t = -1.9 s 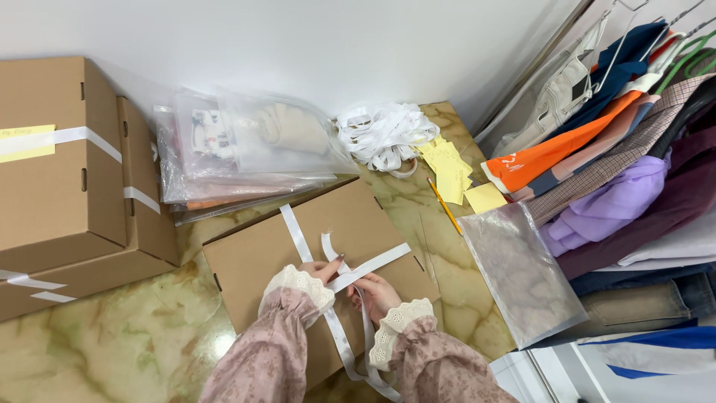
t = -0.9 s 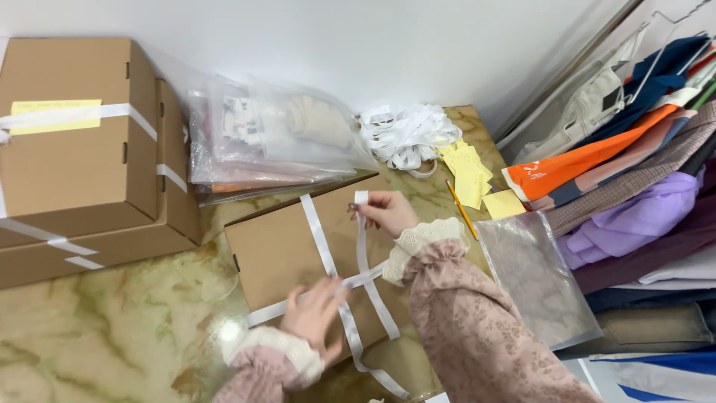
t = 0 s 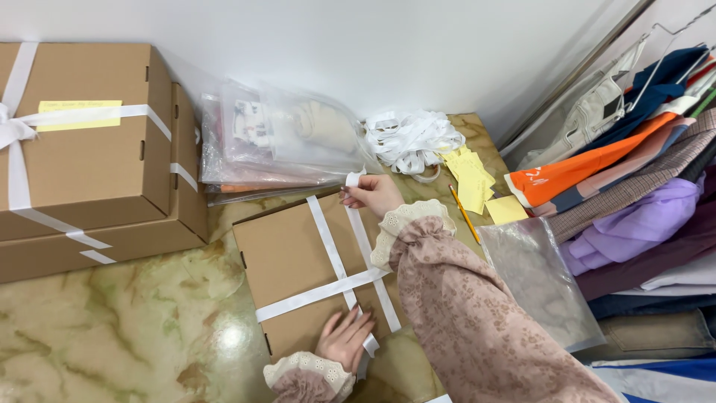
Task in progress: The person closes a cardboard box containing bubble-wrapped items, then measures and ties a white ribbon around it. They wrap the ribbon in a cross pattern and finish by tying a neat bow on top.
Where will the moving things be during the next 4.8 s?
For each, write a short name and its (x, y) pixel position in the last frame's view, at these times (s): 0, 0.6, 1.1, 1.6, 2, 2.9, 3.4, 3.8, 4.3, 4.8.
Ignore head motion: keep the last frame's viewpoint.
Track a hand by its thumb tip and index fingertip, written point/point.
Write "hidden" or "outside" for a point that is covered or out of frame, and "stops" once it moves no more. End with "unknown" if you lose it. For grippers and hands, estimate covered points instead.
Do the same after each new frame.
white ribbon: (351, 282) (349, 274) (353, 271) (352, 251) (349, 252) (351, 253) (343, 252) (339, 256) stops
left hand: (367, 336)/(373, 321) (361, 333)/(369, 324) (353, 294)/(354, 310) (359, 234)/(362, 233) (337, 232)/(346, 238) (346, 230)/(349, 225) (347, 238)/(346, 225) (338, 244)/(318, 216) (334, 236)/(331, 214) (331, 237)/(330, 220)
right hand: (348, 188)/(343, 191) (344, 171)/(343, 176) (347, 169)/(344, 177) (317, 200)/(313, 200) (356, 235)/(349, 197) (358, 227)/(356, 228) (359, 188)/(355, 180) (357, 243)/(344, 236) (347, 257)/(342, 254) (352, 253)/(350, 253)

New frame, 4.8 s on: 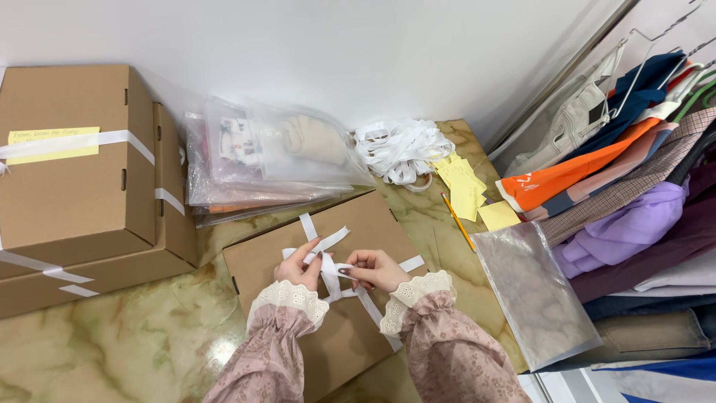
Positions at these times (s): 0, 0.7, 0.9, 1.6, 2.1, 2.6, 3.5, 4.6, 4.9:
white ribbon: (332, 279) (334, 281) (332, 282) (333, 282) (334, 283) (334, 284) (333, 285) (350, 286) (351, 287)
left hand: (324, 257)/(323, 240) (332, 267)/(328, 253) (331, 268)/(330, 259) (326, 266)/(328, 263) (326, 267)/(329, 260) (316, 268)/(322, 260) (327, 273)/(321, 263) (264, 292)/(275, 286) (265, 287)/(273, 278)
right hand: (347, 273)/(345, 274) (346, 273)/(344, 272) (347, 273)/(345, 262) (351, 298)/(340, 291) (346, 305)/(345, 297) (360, 300)/(352, 292) (340, 285)/(338, 285) (439, 268)/(451, 282) (440, 262)/(447, 273)

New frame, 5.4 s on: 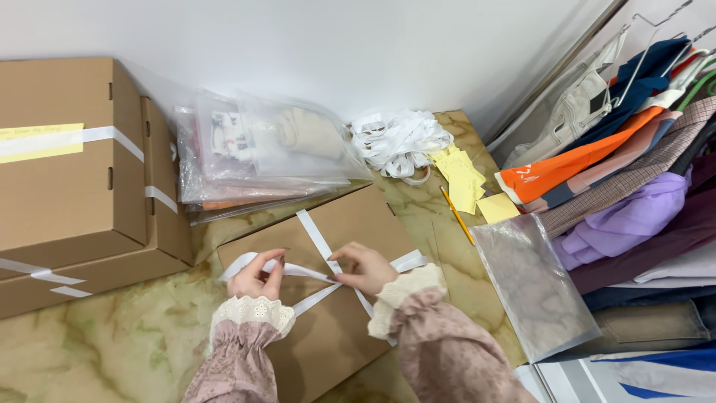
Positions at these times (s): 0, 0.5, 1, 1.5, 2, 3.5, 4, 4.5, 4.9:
white ribbon: (338, 280) (328, 280) (335, 277) (352, 281) (354, 282) (344, 277) (342, 277) (346, 274) (349, 276)
left hand: (280, 260)/(281, 250) (277, 278)/(254, 242) (337, 301)/(334, 259) (355, 280)/(355, 287) (361, 275)/(356, 296) (344, 270)/(349, 286) (337, 265)/(345, 272) (345, 272)/(350, 271) (340, 282)/(341, 276)
right hand: (336, 278)/(333, 259) (321, 279)/(326, 284) (335, 280)/(334, 278) (375, 285)/(373, 270) (379, 292)/(386, 287) (351, 279)/(357, 287) (353, 273)/(350, 281) (344, 279)/(342, 285) (347, 287)/(353, 267)

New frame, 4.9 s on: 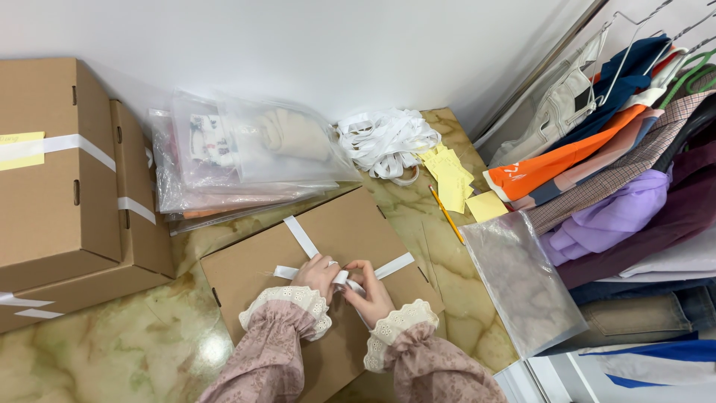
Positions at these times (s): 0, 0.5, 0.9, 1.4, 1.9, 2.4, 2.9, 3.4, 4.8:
left hand: (333, 285)/(334, 278) (341, 289)/(332, 287) (336, 290)/(331, 288) (334, 289)/(335, 291) (340, 286)/(333, 294) (340, 285)/(331, 293) (318, 274)/(322, 283) (307, 279)/(305, 288) (355, 300)/(341, 268)
right hand: (342, 291)/(346, 270) (350, 269)/(345, 272) (346, 270)/(344, 274) (341, 273)/(342, 280) (341, 278)/(340, 264) (345, 297)/(352, 291) (366, 295)/(371, 296) (387, 296)/(391, 298) (392, 284)/(394, 267)

